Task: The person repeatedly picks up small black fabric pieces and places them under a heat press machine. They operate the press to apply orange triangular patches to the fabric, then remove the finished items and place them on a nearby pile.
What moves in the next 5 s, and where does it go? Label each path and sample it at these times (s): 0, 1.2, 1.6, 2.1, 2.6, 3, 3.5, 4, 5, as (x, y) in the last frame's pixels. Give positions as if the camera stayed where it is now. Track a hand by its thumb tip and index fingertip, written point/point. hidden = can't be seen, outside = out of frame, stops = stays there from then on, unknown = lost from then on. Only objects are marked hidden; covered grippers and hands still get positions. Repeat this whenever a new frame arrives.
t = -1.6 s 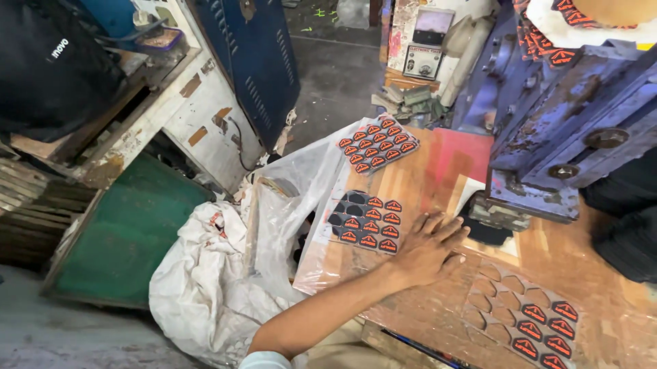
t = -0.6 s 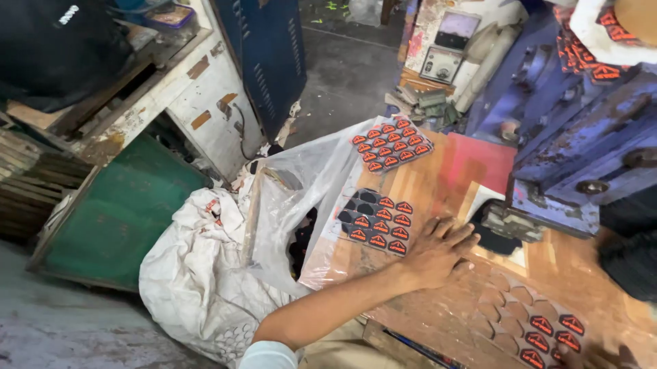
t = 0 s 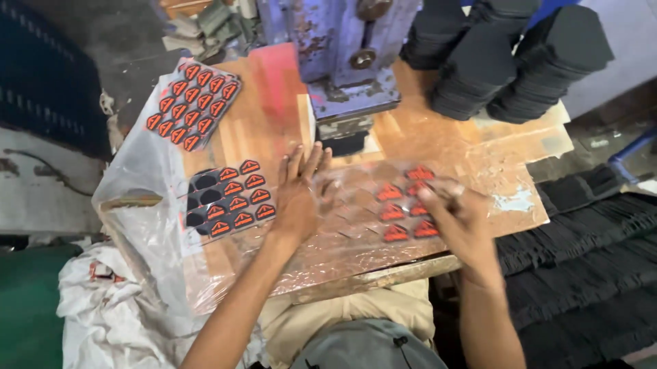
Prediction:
clear sheet of orange patches: (228, 200) (228, 200) (228, 200) (186, 230) (345, 186) (339, 185) (350, 234) (435, 177) (440, 164)
clear sheet of orange patches: (382, 205) (337, 149) (337, 147) (331, 150) stops
black fabric piece: (209, 202) (209, 202) (209, 202) (164, 230) (305, 196) (303, 195) (309, 199) (373, 214) (292, 213)
left hand: (335, 186)/(327, 150) (332, 182)/(327, 149) (333, 181)/(328, 148) (179, 250)/(169, 240) (313, 221)/(300, 197) (313, 224)/(300, 200) (320, 234)/(277, 163) (316, 224)/(315, 210) (291, 234)/(268, 195)
right hand: (424, 195)/(417, 190) (374, 145)/(375, 123) (375, 144)/(376, 124) (423, 203)/(424, 187) (350, 214)/(348, 199) (342, 201)/(341, 190) (375, 248)/(377, 241) (447, 182)/(451, 182) (459, 169)/(464, 174)

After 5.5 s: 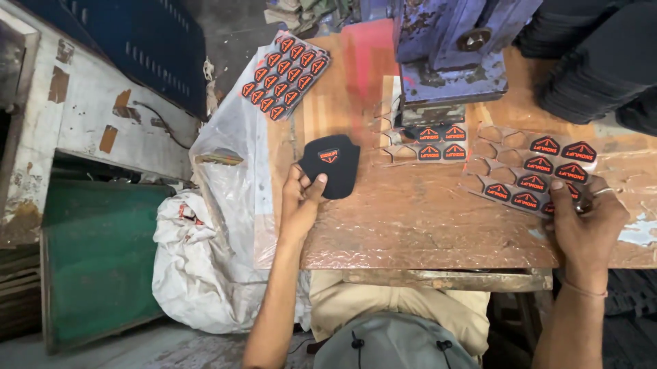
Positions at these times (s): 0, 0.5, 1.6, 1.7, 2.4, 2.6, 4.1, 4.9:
clear sheet of orange patches: (532, 171) (516, 174) (559, 182) (559, 182) (559, 182) (559, 182) (437, 120) (439, 122)
clear sheet of orange patches: (421, 135) (421, 135) (414, 134) (413, 140) (292, 173) stops
black fabric piece: (330, 166) (205, 186) hidden hidden hidden hidden hidden hidden
black fabric piece: (423, 131) (423, 131) (407, 123) (409, 128) (298, 149) stops
left hand: (324, 176)/(318, 161) (208, 196)/(178, 180) (414, 123)/(405, 93) (409, 125)/(397, 91) (396, 156)/(388, 117) (404, 163)/(398, 125) (403, 165)/(408, 134) (405, 163)/(401, 127)
right hand: (556, 182)/(560, 191) (540, 183)/(545, 186) (607, 82)/(629, 55) (622, 83)/(634, 65) (429, 177)/(437, 132) (439, 172)/(440, 132) (474, 116)/(468, 108) (470, 111)/(464, 121)

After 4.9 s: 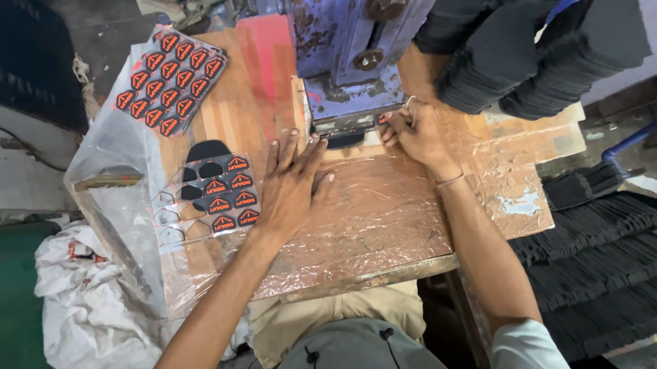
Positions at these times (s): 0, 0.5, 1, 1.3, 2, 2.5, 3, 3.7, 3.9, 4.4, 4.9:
clear sheet of orange patches: (359, 125) (360, 122) (368, 124) (368, 124) (368, 124) (368, 124) (368, 124) (262, 172) (207, 188) stops
clear sheet of orange patches: (207, 200) (207, 200) (163, 249) (317, 224) (310, 268) (420, 197) (448, 184) (473, 189) stops
black fabric piece: (208, 172) (208, 172) (130, 226) (298, 196) (321, 194) (111, 236) hidden hidden hidden hidden hidden
black fabric piece: (345, 138) (345, 138) (345, 138) (345, 138) (345, 138) (345, 138) (345, 138) (239, 186) (188, 205) stops
black fabric piece: hidden hidden hidden hidden hidden hidden hidden (514, 60) (350, 193) (339, 137) (342, 136)
left hand: (331, 175)/(321, 138) (329, 175)/(321, 138) (154, 242)/(129, 240) (317, 218)/(299, 187) (302, 203)/(285, 147) (118, 251)/(93, 245) (315, 145)/(276, 102) (239, 198)/(206, 159) (192, 223)/(123, 185) (332, 174)/(320, 134) (336, 176)/(326, 140)
right hand: (387, 113)/(382, 122) (389, 113)/(383, 121) (420, 204)/(415, 187) (336, 216)/(336, 201) (357, 272)/(352, 267) (455, 194)/(457, 185) (487, 174)/(497, 161) (501, 95)/(517, 80) (374, 243)/(372, 214) (356, 181)/(362, 133) (361, 176)/(363, 140)

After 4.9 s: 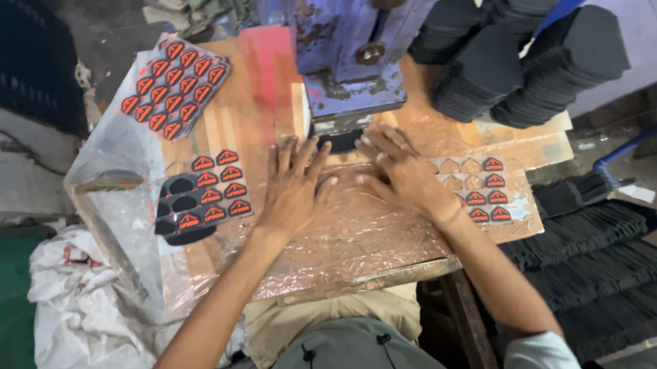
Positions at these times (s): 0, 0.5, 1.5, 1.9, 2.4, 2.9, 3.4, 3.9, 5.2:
clear sheet of orange patches: (204, 192) (204, 192) (204, 192) (204, 192) (204, 192) (207, 244) (282, 261) (464, 184) (475, 186)
clear sheet of orange patches: (469, 191) (487, 220) (332, 131) (331, 130) (330, 131) (330, 131) (330, 131) (330, 131) (330, 144)
black fabric piece: (186, 210) (186, 210) (186, 210) (186, 210) (186, 210) (191, 253) (303, 190) (271, 209) hidden
black fabric piece: (340, 140) (340, 142) (340, 142) (340, 142) (340, 142) (340, 142) (340, 142) (340, 142) (323, 140)
left hand: (334, 180)/(325, 144) (332, 184)/(323, 147) (328, 184)/(320, 143) (330, 181)/(321, 144) (313, 189)/(301, 153) (206, 266)/(182, 239) (308, 206)/(287, 178) (270, 219)/(239, 175) (326, 140)/(303, 85)
right hand: (359, 180)/(361, 144) (522, 226)/(523, 218) (374, 144)/(376, 123) (371, 143)/(375, 120) (376, 152)/(382, 139) (363, 244)/(364, 212) (344, 225)/(341, 214) (484, 202)/(495, 181) (488, 100)/(497, 79)

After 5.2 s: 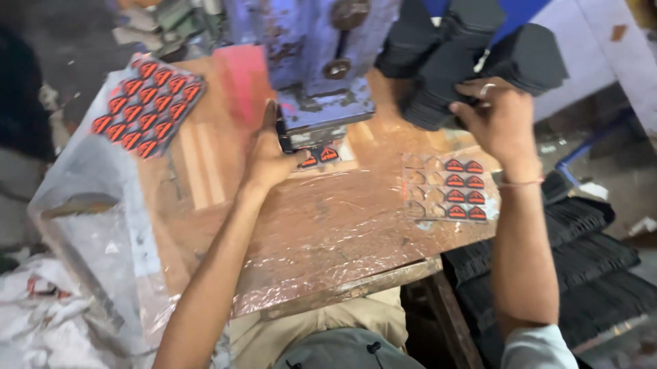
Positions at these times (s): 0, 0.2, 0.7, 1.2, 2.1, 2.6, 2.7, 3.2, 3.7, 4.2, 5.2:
clear sheet of orange patches: (445, 189) (445, 189) (445, 189) (445, 189) (385, 203) (317, 170) (316, 170) stops
clear sheet of orange patches: (310, 156) (254, 176) (182, 220) (178, 222) (178, 222) (178, 222) (178, 222) (178, 222) (178, 222) (184, 268) hidden
black fabric piece: (303, 152) (248, 166) (166, 224) (175, 216) (175, 216) (175, 216) (175, 216) (175, 216) (175, 216) (156, 261) (274, 220)
black fabric piece: hidden (455, 65) (330, 179) (315, 154) stops
left hand: (306, 152)/(280, 101) (265, 189)/(236, 140) (254, 219)/(205, 169) (311, 189)/(296, 155) (311, 194)/(298, 158) (300, 192)/(299, 158) (299, 194)/(301, 158) (300, 189)/(302, 156) (288, 205)/(285, 163) (190, 266)/(159, 249) (278, 219)/(253, 168)
right hand: (454, 107)/(460, 87) (467, 99)/(468, 84) (345, 251)/(348, 200) (333, 187)/(330, 152) (436, 182)/(432, 173) (354, 164)/(351, 139) (354, 162)/(351, 136) (354, 161)/(350, 135) (359, 166)/(356, 146) (347, 246)/(340, 211) (354, 293)/(345, 292)

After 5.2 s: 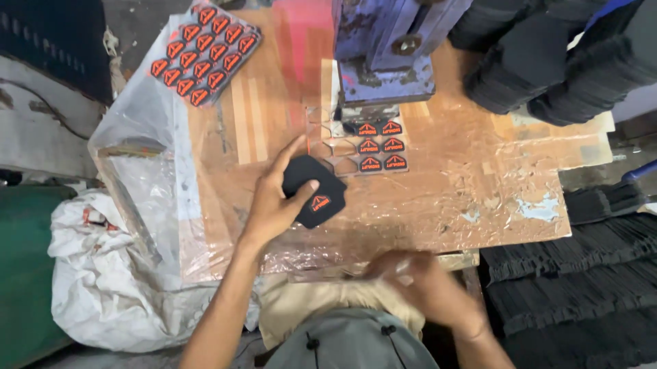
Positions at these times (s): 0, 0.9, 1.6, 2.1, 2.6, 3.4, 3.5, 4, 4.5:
clear sheet of orange patches: (359, 144) (360, 153) (245, 206) (230, 189) stops
clear sheet of orange patches: hidden (487, 183) (501, 178) (501, 178) (501, 178) (309, 175) (329, 161) (339, 97) (339, 99)
black fabric piece: (363, 126) (364, 128) (238, 157) (235, 148) stops
black fabric piece: hidden hidden (408, 160) (369, 126) (367, 125) (373, 127) stops
left hand: (317, 191)/(300, 137) (365, 128)/(343, 72) (252, 182)/(221, 136) (355, 156)/(348, 118) (355, 167)/(347, 129) (352, 172)/(349, 133) (351, 172)/(350, 132) (357, 168)/(347, 127) (359, 167)/(349, 125)
right hand: (381, 278)/(373, 275) (525, 192)/(538, 180) (429, 209)/(426, 193) (378, 170)/(385, 125) (379, 161)/(385, 131) (350, 176)/(338, 170) (373, 154)/(365, 151) (399, 120)/(404, 108) (403, 123)/(405, 114)

